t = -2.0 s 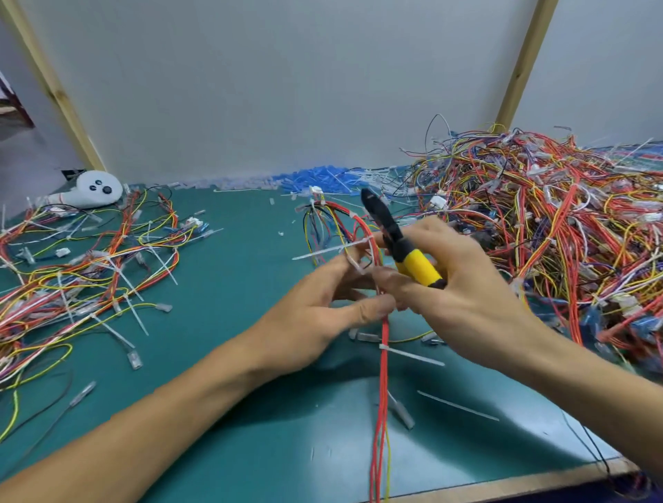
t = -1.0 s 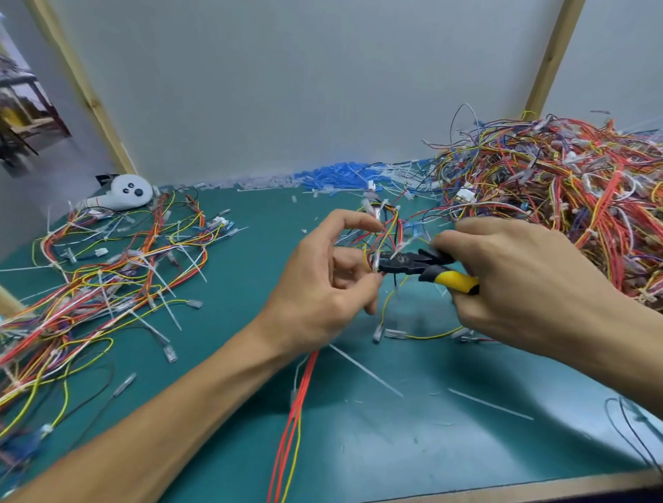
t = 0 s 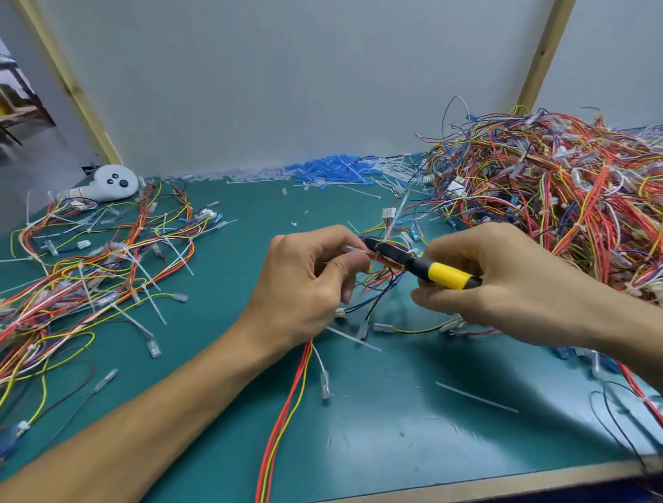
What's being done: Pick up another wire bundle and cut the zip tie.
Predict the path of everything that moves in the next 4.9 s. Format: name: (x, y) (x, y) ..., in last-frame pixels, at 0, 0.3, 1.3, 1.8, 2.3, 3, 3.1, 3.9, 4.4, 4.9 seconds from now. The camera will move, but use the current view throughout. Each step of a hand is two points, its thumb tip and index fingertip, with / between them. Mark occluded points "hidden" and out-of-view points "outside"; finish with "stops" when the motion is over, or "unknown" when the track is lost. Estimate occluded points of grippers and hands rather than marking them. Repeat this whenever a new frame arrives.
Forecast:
yellow and black cutting pliers: (425, 269) (427, 271) (425, 294) (424, 288) (411, 275) (419, 278) (417, 278) (420, 282) (420, 279) (421, 286)
left hand: (361, 252)/(363, 269) (360, 263)/(361, 273) (366, 267)/(360, 276) (366, 262)/(358, 275) (355, 255)/(351, 268) (363, 263)/(359, 277) (363, 262)/(358, 276) (364, 265)/(360, 279) (361, 266)/(356, 281) (367, 267)/(362, 282)
right hand: (420, 297)/(446, 295) (428, 281)/(431, 268) (416, 304)/(442, 311) (407, 296)/(421, 295) (400, 278)/(425, 288) (415, 280)/(425, 285) (414, 280)/(418, 280) (416, 284)/(416, 282) (419, 282)/(412, 275) (411, 288)/(425, 296)

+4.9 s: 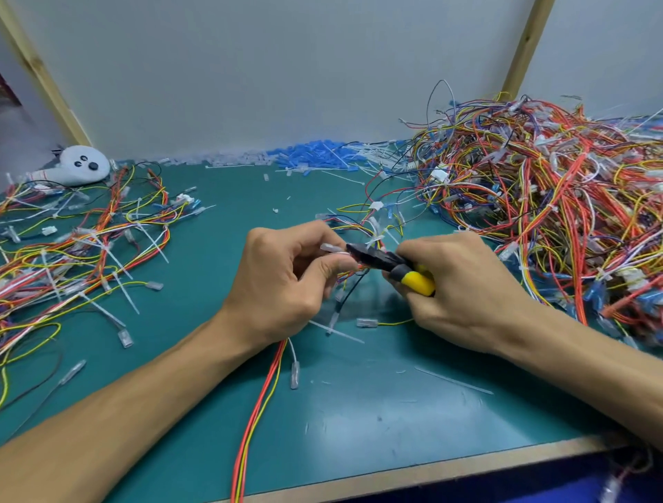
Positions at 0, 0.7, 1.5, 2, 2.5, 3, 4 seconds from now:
yellow and black cutting pliers: (401, 272) (402, 269) (406, 263) (403, 268) (409, 271) (411, 272) (409, 260)
red and yellow wire bundle with zip ties: (291, 325) (287, 323) (288, 324) (289, 322) (289, 321) (284, 320) (287, 311)
left hand: (346, 253)/(341, 268) (342, 251)/(336, 264) (343, 251)/(336, 264) (344, 250)/(336, 262) (347, 255)/(339, 266) (348, 254)/(339, 264) (339, 240)/(331, 251)
right hand: (390, 274)/(405, 282) (391, 278)/(416, 283) (385, 275)/(412, 273) (388, 278)/(396, 264) (390, 275)/(410, 273) (405, 278)/(409, 273) (389, 286)/(407, 263)

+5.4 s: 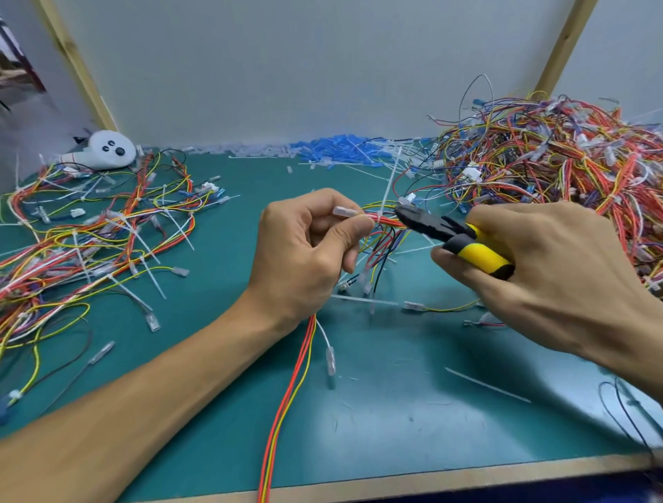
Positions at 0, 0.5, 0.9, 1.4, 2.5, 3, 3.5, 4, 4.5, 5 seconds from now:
yellow and black cutting pliers: (459, 240) (452, 240) (451, 251) (450, 250) (436, 274) (384, 285) (393, 289) (393, 288) (382, 293) (386, 286)
red and yellow wire bundle with zip ties: (319, 299) (321, 302) (324, 311) (326, 304) (298, 279) (315, 286) stops
left hand: (365, 218)/(361, 234) (371, 220)/(366, 234) (381, 230)/(374, 245) (380, 224)/(375, 237) (336, 205)/(337, 177) (360, 213)/(359, 187) (356, 205)/(357, 190) (360, 215)/(359, 190) stops
right hand: (438, 249)/(505, 262) (431, 255)/(462, 244) (432, 258)/(491, 269) (431, 258)/(482, 274) (427, 290)/(450, 283) (384, 281)/(407, 249) (390, 287)/(423, 294) (389, 278)/(404, 245) (382, 294)/(399, 259) (388, 276)/(416, 259)

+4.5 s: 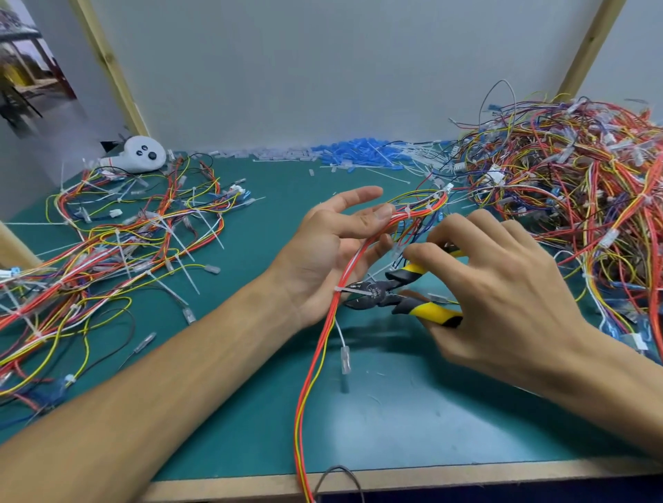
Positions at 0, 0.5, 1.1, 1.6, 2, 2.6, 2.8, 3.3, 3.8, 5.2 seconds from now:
yellow and black cutting pliers: (408, 292) (413, 285) (423, 286) (488, 233) (512, 211) (484, 248) (483, 247) (481, 252) (490, 254) (487, 253)
red and yellow wire bundle with zip ties: (339, 290) (341, 290) (348, 282) (387, 247) (371, 230) (378, 237) (377, 239) (373, 244) (388, 235) (386, 245)
left hand: (388, 216)/(384, 195) (388, 218)/(384, 195) (387, 216)/(385, 196) (416, 232)/(419, 223) (395, 219)/(403, 235) (412, 225)/(418, 243) (411, 230)/(415, 245) (409, 235)/(414, 246) (407, 229)/(413, 253) (413, 237)/(418, 262)
right hand: (408, 293)/(425, 260) (416, 276)/(442, 260) (427, 284)/(458, 295) (453, 258)/(476, 284) (485, 241)/(510, 256) (489, 257)/(531, 266) (489, 261)/(531, 263) (485, 263)/(507, 265) (475, 284)/(486, 289) (485, 271)/(524, 274)

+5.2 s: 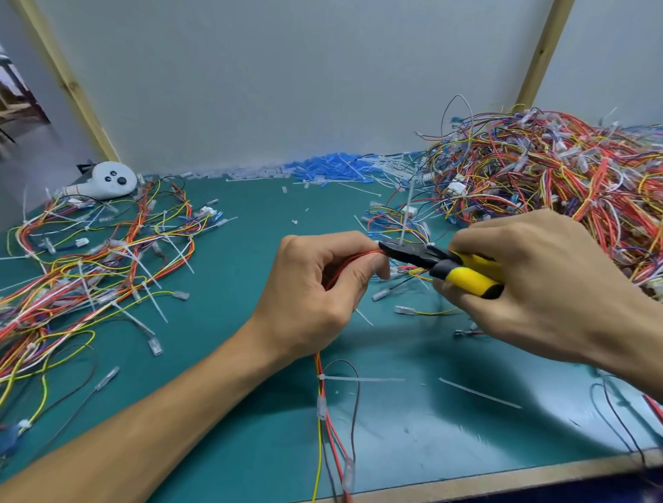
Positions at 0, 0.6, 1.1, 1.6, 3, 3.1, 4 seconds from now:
yellow and black cutting pliers: (445, 265) (447, 268) (485, 217) (502, 190) (386, 226) (383, 231) (386, 246)
red and yellow wire bundle with zip ties: (347, 263) (345, 265) (337, 237) (322, 219) (304, 235) (303, 237) (307, 242)
left hand: (373, 254)/(379, 278) (371, 255)/(379, 276) (352, 230)/(359, 254) (318, 216)/(333, 236) (324, 222)/(335, 232) (322, 227)/(333, 237) (326, 236)/(335, 248)
right hand: (444, 283)/(481, 284) (445, 282)/(480, 280) (457, 254)/(475, 232) (479, 238)/(505, 209) (389, 260)/(379, 219) (390, 266)/(377, 225) (399, 264)/(399, 254)

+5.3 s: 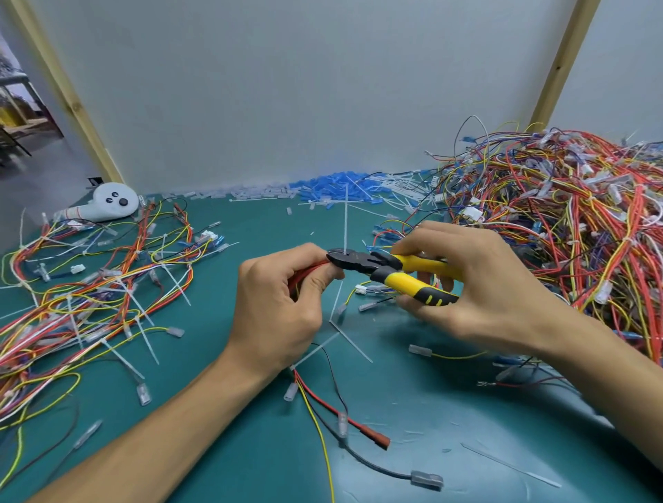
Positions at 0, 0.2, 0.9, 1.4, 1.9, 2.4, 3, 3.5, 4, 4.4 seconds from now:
yellow and black cutting pliers: (392, 271) (391, 269) (402, 269) (394, 277) (390, 279) (387, 281) (377, 276) (386, 270) (387, 263) (390, 260)
red and yellow wire bundle with zip ties: (304, 275) (305, 276) (313, 275) (310, 281) (310, 283) (305, 284) (300, 277) (301, 278) (306, 273) (301, 260)
left hand: (331, 263)/(337, 276) (331, 265)/(339, 278) (355, 282)/(352, 268) (350, 266)/(348, 262) (348, 264)/(337, 271) (340, 266)/(328, 275) (329, 259)/(319, 271) (339, 259)/(325, 269) (345, 269)/(350, 261) (323, 251)/(332, 260)
right hand: (397, 297)/(395, 267) (391, 298)/(377, 255) (403, 292)/(415, 280) (396, 296)/(401, 281) (394, 301)/(399, 283) (392, 302)/(393, 287) (373, 303)/(380, 272) (382, 292)/(440, 283) (392, 286)/(450, 281) (391, 283)/(421, 283)

